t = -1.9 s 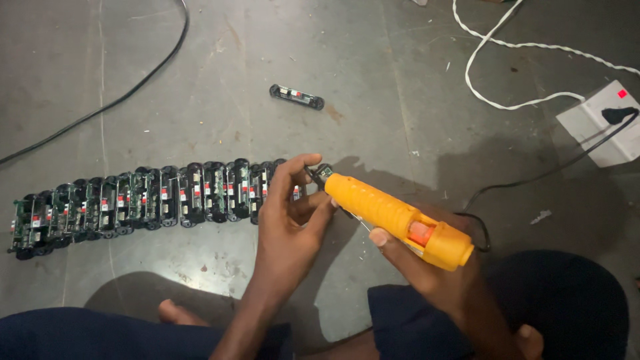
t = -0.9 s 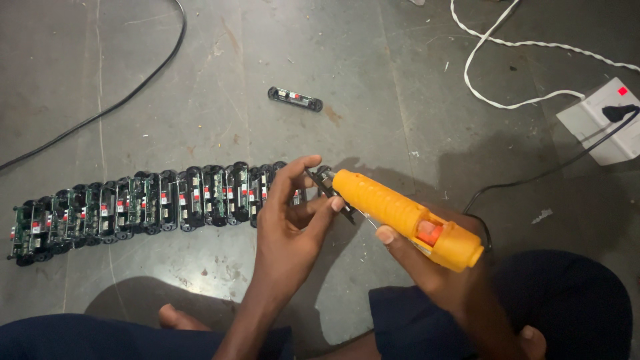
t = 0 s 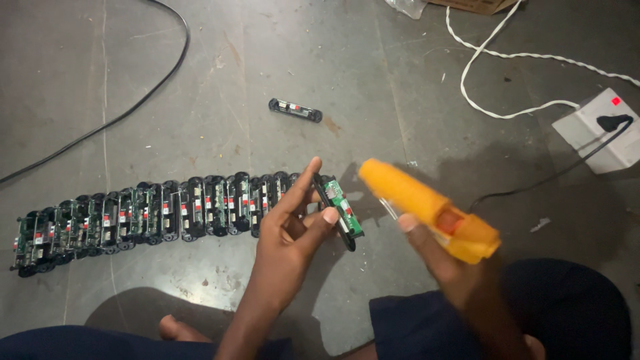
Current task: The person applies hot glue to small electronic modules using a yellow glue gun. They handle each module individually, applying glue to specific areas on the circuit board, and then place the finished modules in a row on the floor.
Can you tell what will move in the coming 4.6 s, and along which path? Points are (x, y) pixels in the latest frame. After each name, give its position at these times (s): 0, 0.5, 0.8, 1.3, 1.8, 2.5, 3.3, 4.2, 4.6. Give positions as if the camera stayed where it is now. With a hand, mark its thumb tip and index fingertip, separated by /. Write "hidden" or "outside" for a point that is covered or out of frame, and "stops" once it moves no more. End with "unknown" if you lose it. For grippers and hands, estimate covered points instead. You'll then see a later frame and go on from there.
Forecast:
yellow hot glue gun: (428, 210) (426, 225) (417, 225) (416, 225) (411, 228) (417, 227) (419, 227) (410, 230) (418, 229)
black module with green circuit board: (338, 210) (327, 201) stops
left hand: (335, 212)/(317, 160) (322, 205)/(302, 155) (329, 209)/(309, 157) (329, 209)/(311, 156) (327, 208)/(307, 156) (333, 210)/(319, 161) (334, 213)/(322, 169) (324, 204)/(318, 166) (324, 201)/(318, 169)
right hand: (412, 235)/(415, 217) (415, 247)/(417, 239) (401, 252)/(410, 233) (396, 256)/(401, 235) (394, 247)/(398, 232) (397, 246)/(405, 233) (400, 256)/(401, 236) (400, 255)/(403, 237) (407, 255)/(409, 236)

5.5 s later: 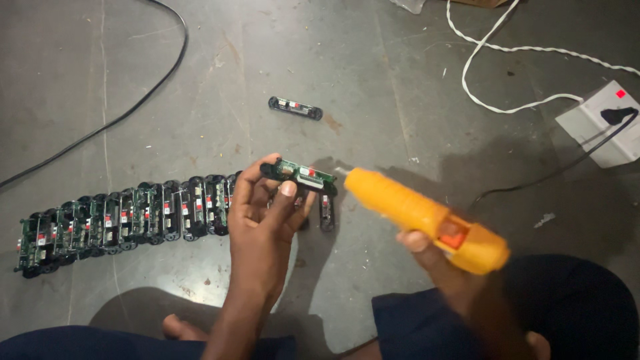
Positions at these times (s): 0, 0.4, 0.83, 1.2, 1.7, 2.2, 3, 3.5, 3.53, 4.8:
yellow hot glue gun: (425, 218) (404, 225) (402, 224) (403, 225) (404, 225) (405, 224) (393, 229) (414, 220) (410, 224) (398, 226)
black module with green circuit board: (300, 176) (309, 178) (314, 181) (313, 180) (310, 179) (306, 177) (297, 175) (292, 175) (292, 175) (300, 173)
left hand: (289, 185)/(276, 155) (299, 188)/(288, 162) (307, 192)/(298, 167) (307, 192)/(296, 166) (303, 189)/(294, 164) (299, 188)/(286, 159) (294, 188)/(275, 160) (283, 184)/(268, 160) (284, 184)/(268, 160) (295, 185)/(276, 155)
right hand: (414, 240)/(417, 235) (388, 244)/(398, 234) (383, 241)/(397, 231) (384, 242)/(394, 234) (384, 242)/(394, 234) (385, 241)/(392, 229) (375, 241)/(414, 221) (399, 243)/(413, 236) (397, 244)/(413, 238) (381, 243)/(395, 236)

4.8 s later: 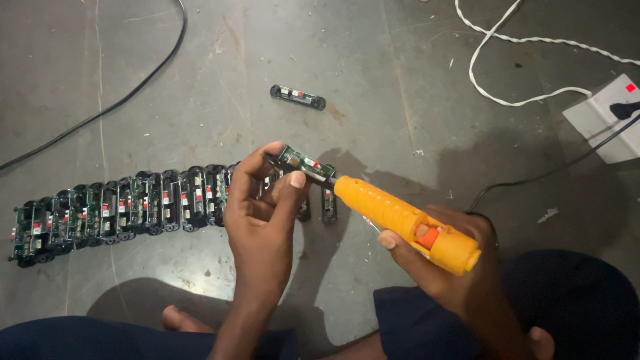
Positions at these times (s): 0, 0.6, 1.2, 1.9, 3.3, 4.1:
yellow hot glue gun: (404, 222) (409, 220) (402, 226) (458, 194) (411, 217) (404, 222)
black module with green circuit board: (303, 166) (303, 167) (302, 168) (300, 168) (305, 181) (309, 182)
left hand: (298, 178)/(279, 147) (297, 179)/(280, 146) (296, 178)/(279, 146) (292, 176)/(275, 142) (286, 180)/(282, 155) (293, 184)/(292, 155)
right hand: (386, 239)/(401, 232) (389, 236)/(402, 230) (381, 246)/(400, 238) (433, 210)/(442, 211) (394, 252)/(403, 227) (389, 253)/(401, 230)

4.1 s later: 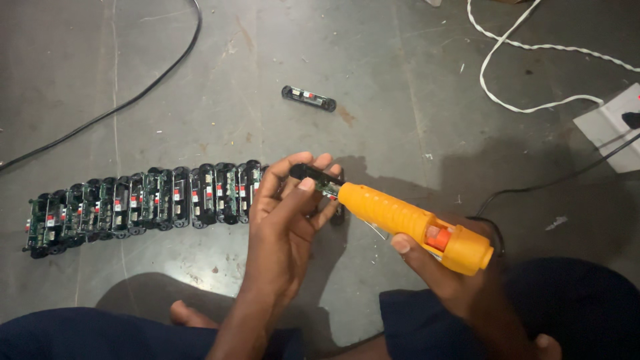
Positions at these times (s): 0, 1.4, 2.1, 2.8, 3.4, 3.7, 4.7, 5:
yellow hot glue gun: (414, 225) (419, 234) (418, 235) (416, 237) (404, 239) (416, 211) (408, 194) (391, 225)
black module with green circuit board: (322, 182) (321, 194) (319, 194) (318, 196) (299, 188) (296, 194) (324, 209) (297, 195)
left hand: (306, 183)/(306, 155) (309, 178)/(304, 140) (307, 176)/(303, 143) (309, 178)/(305, 144) (285, 168)/(277, 141) (278, 170)/(282, 153) (302, 179)/(317, 172) (270, 169)/(280, 154)
right hand: (398, 255)/(411, 232) (401, 263)/(405, 247) (396, 260)/(407, 241) (399, 263)/(402, 249) (388, 260)/(412, 253) (395, 223)/(421, 215) (393, 213)/(418, 195) (379, 246)/(388, 235)

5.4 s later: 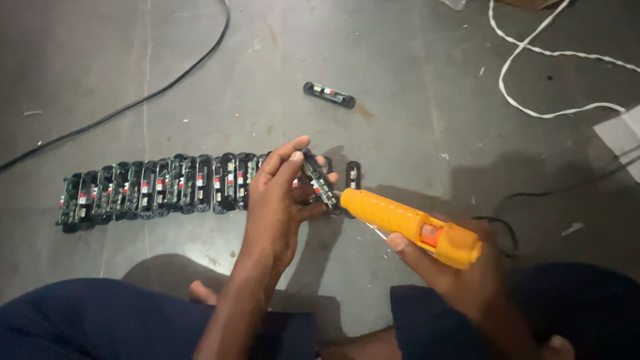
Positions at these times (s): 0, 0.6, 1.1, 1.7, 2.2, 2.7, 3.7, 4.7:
yellow hot glue gun: (409, 225) (412, 229) (411, 233) (412, 235) (409, 236) (456, 215) (479, 183) (461, 187)
black module with green circuit board: (320, 181) (326, 183) (325, 182) (323, 180) (322, 179) (319, 173) (381, 188) (394, 188)
left hand: (297, 157)/(307, 139) (302, 157)/(314, 138) (304, 157)/(312, 137) (299, 156)/(311, 136) (299, 156)/(310, 136) (291, 153)/(298, 133) (343, 182)/(350, 163) (365, 188)/(365, 158)
right hand: (397, 244)/(403, 239) (396, 249)/(403, 236) (395, 252)/(405, 241) (393, 252)/(408, 249) (391, 254)/(412, 255) (432, 232)/(442, 225) (436, 208)/(432, 197) (444, 202)/(436, 189)

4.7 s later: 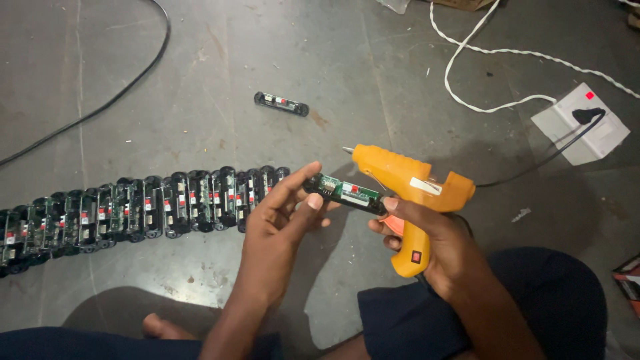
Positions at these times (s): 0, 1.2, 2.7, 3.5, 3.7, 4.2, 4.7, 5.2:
yellow hot glue gun: (410, 187) (421, 173) (424, 165) (383, 178) (385, 176) (394, 175) (391, 175) (392, 181)
black module with green circuit board: (348, 194) (285, 185) hidden (304, 194) stops
black module with green circuit board: (307, 199) (307, 199) (302, 189) (319, 191) stops
left hand: (317, 198)/(317, 166) (282, 196)/(274, 174) (309, 223)/(308, 177) (443, 301)/(438, 278) (445, 305)/(441, 283) (451, 306)/(447, 276) (483, 328)/(468, 306) (508, 329)/(465, 327)
right hand: (395, 204)/(388, 191) (392, 189)/(397, 180) (395, 185)/(401, 178) (371, 206)/(393, 191) (374, 210)/(399, 193) (379, 202)/(406, 193) (375, 203)/(402, 189) (373, 218)/(409, 192)

